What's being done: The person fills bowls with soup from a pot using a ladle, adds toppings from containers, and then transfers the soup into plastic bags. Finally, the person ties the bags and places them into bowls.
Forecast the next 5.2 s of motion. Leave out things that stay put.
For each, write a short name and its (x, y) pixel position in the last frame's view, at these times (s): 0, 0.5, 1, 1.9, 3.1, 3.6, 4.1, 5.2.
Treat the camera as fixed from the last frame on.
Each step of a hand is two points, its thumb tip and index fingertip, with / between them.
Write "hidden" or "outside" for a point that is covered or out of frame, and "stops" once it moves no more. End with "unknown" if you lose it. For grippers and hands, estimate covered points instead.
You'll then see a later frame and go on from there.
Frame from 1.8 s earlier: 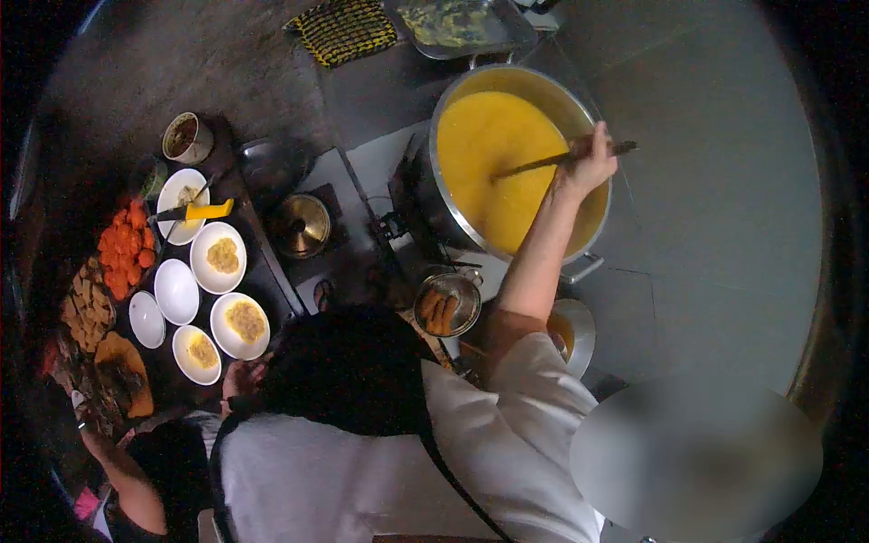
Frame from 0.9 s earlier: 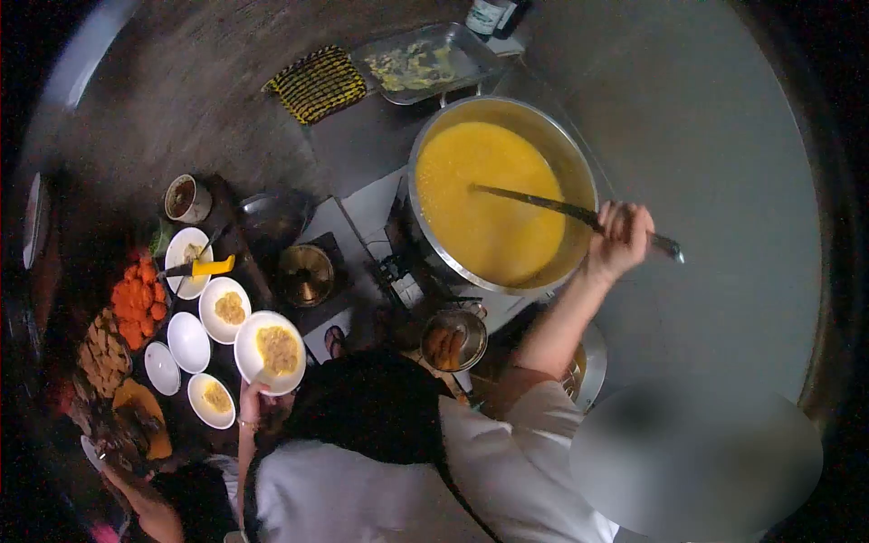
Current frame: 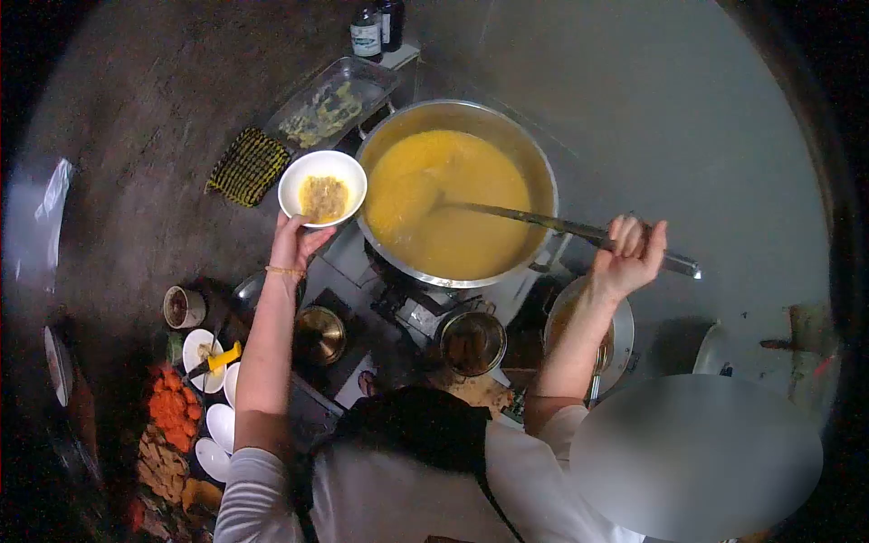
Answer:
long metal ladle: (543, 221) (586, 197) (603, 190) (580, 198) (564, 203) (559, 199) (447, 239) (520, 232)
white bowl: (322, 189) (383, 181) (397, 166) (373, 182) (351, 193) (367, 198) (283, 372) (279, 443)
left hand: (307, 213)/(300, 194) (367, 194)/(355, 178) (383, 187)/(373, 168) (357, 201)/(349, 185) (339, 213)/(329, 195) (363, 214)/(353, 195) (301, 385)/(290, 362) (260, 393)/(281, 377)
right hand: (666, 222)/(645, 248) (776, 280)/(748, 302) (760, 384)/(735, 371) (764, 283)/(736, 303) (748, 280)/(718, 302) (760, 296)/(736, 317) (511, 208)/(533, 227) (614, 172)/(608, 192)

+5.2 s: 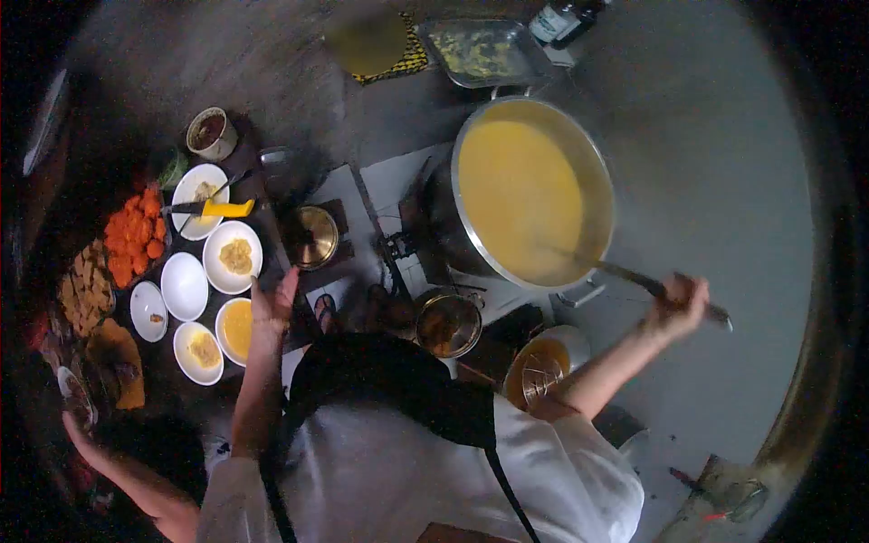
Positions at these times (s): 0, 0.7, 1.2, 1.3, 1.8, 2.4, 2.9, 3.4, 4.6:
long metal ladle: (618, 270) (638, 255) (625, 263) (633, 273) (671, 280) (675, 277) (638, 274) (662, 275) (658, 268)
white bowl: (232, 257) (289, 260) (396, 147) (421, 137) (517, 152) (522, 134) (477, 128) (520, 151) (488, 143)
left hand: (251, 268)/(283, 262) (301, 279)/(308, 268) (373, 172)/(370, 151) (393, 157)/(392, 135) (496, 154)/(485, 139) (495, 144)/(491, 132) (454, 137)/(447, 122) (500, 156)/(493, 140) (465, 152)/(461, 135)
right hand: (704, 276)/(693, 285) (646, 363)/(659, 345) (699, 293)/(679, 305) (708, 318)/(689, 327) (745, 420)/(722, 424) (716, 407)/(703, 397) (718, 346)/(695, 356) (743, 411)/(725, 413) (740, 404)/(717, 408)

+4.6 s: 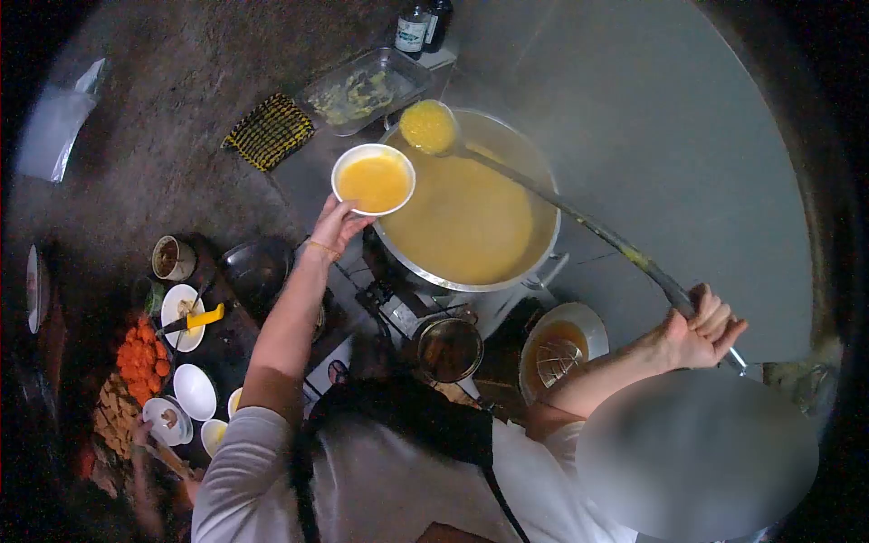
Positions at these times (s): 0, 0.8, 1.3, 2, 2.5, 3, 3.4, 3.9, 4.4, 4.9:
long metal ladle: (577, 217) (497, 234) (411, 226) (501, 252) (482, 201) (471, 244) (549, 257) (611, 242) (633, 244) (562, 256)
white bowl: (373, 179) (283, 275) (235, 356) (224, 356) stops
white bowl: (213, 436) (213, 436) (213, 436) (213, 436) (228, 443) (215, 416) (293, 236) (402, 188) (417, 178) (376, 168)
left hand: (356, 197)/(352, 182) (284, 300)/(277, 283) (255, 360)/(247, 357) (230, 463)/(245, 459) (244, 451)/(245, 444) (218, 444)/(211, 431) (276, 268)/(267, 245) (390, 201)/(369, 179) (405, 201)/(391, 181) (361, 188)/(353, 168)
right hand: (745, 320)/(718, 336) (679, 258)/(671, 282) (402, 180)/(411, 186) (617, 198)/(607, 195) (585, 159)/(574, 188) (537, 259)/(549, 278) (658, 253)/(641, 275) (758, 346)/(727, 364) (743, 433)/(717, 422) (659, 252)/(641, 279)

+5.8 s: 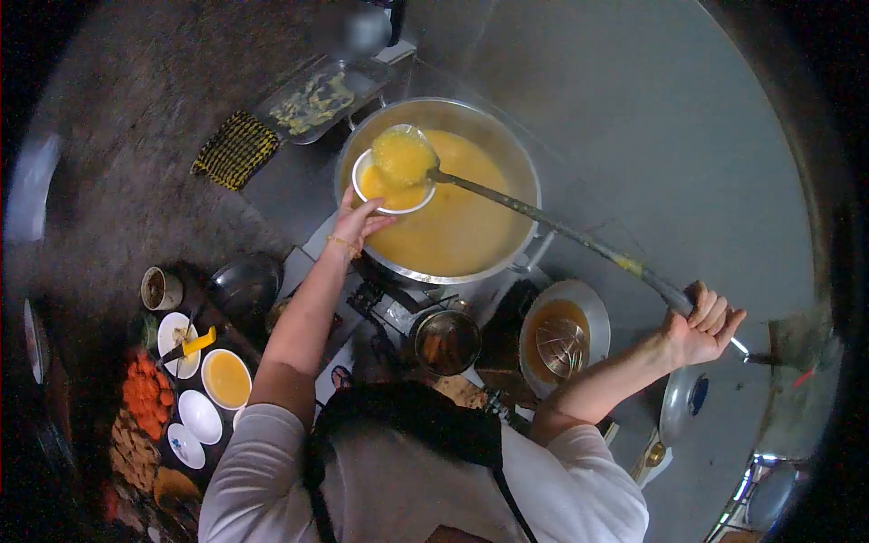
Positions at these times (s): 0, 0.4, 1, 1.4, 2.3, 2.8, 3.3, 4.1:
long metal ladle: (563, 228) (581, 225) (475, 235) (477, 280) (581, 251) (582, 222) (580, 194) (382, 225)
white bowl: (392, 179) (361, 177) (329, 178) (329, 179) (354, 181) (389, 176) (375, 174) (227, 455)
left hand: (379, 197)/(361, 179) (349, 200)/(338, 183) (315, 202)/(303, 183) (315, 204)/(303, 184) (341, 203)/(328, 182) (377, 194)/(359, 176) (360, 196)/(347, 178) (241, 478)/(223, 472)
right hand: (744, 309)/(714, 334) (749, 309)/(723, 332) (437, 274)/(469, 276) (491, 386)/(535, 369) (714, 299)/(685, 321) (761, 333)/(730, 350) (752, 320)/(729, 338) (357, 179)/(370, 185)

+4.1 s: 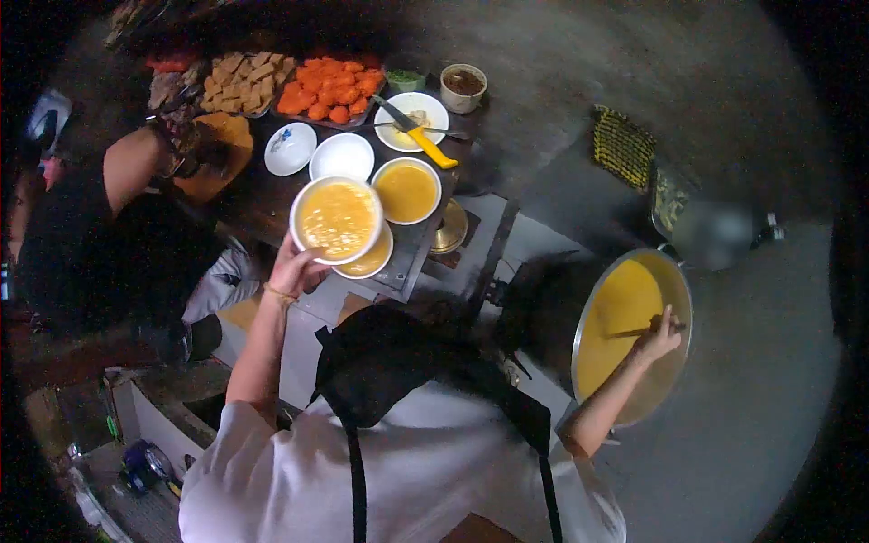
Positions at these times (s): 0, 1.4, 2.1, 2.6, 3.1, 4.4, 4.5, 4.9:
long metal ladle: (635, 333) (704, 371) (685, 376) (669, 433) (672, 471) (675, 449) (681, 453) (683, 459)
white bowl: (335, 220) (294, 222) stops
white bowl: (341, 159) (341, 159) (352, 145) (586, 206) (645, 283) (648, 265) (648, 273) (657, 311)
left hand: (318, 246)/(308, 218) (315, 175)/(314, 174) (323, 155)/(327, 158) (561, 199)/(561, 191) (638, 280)/(639, 251) (638, 261)/(637, 243) (638, 270)/(637, 251) (649, 309)/(649, 286)
right hand: (667, 304)/(663, 313) (733, 408)/(714, 430) (677, 397)/(677, 418) (686, 474)/(669, 475) outside (673, 532)/(657, 527) outside outside

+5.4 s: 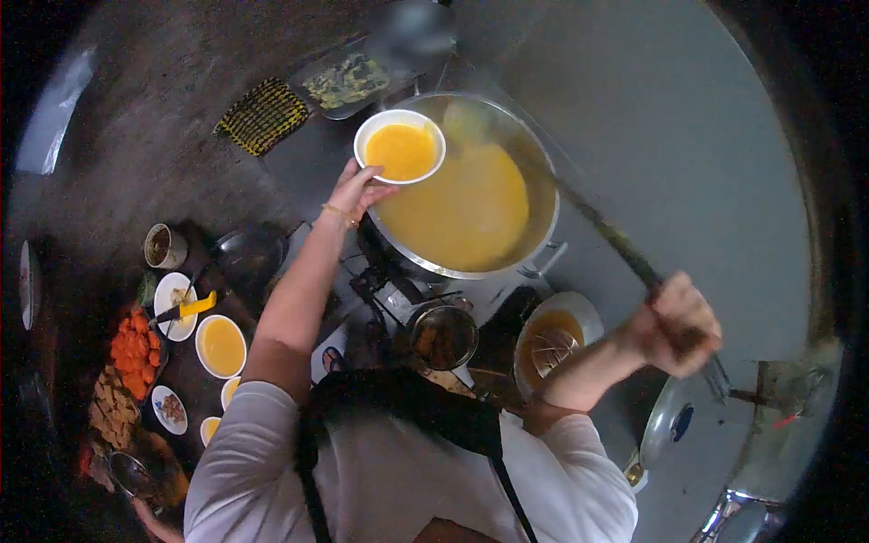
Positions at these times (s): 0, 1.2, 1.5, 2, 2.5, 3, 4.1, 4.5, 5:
long metal ladle: (597, 220) (575, 211) (576, 203) (469, 225) (368, 228) (247, 242) stops
white bowl: (399, 147) (399, 162) (344, 199) (192, 370) (180, 386) (188, 378) (172, 386) stops
small topping spoon: hidden hidden hidden hidden hidden (156, 257) (160, 256) (198, 338) (152, 255)
left hand: (380, 164)/(375, 150) (381, 180)/(370, 164) (319, 230)/(319, 212) (200, 394)/(191, 383) (190, 400)/(186, 391) (198, 387)/(196, 381) (248, 466)/(244, 462) (269, 481)/(262, 475) (213, 485)/(201, 475)
right hand: (713, 337)/(681, 337) (745, 321)/(726, 331) (743, 301)/(731, 294) (473, 200)/(482, 202) (330, 206)/(336, 195) (159, 256)/(168, 246) (163, 249)/(164, 251) (198, 314)/(193, 314) (155, 252)/(159, 248)

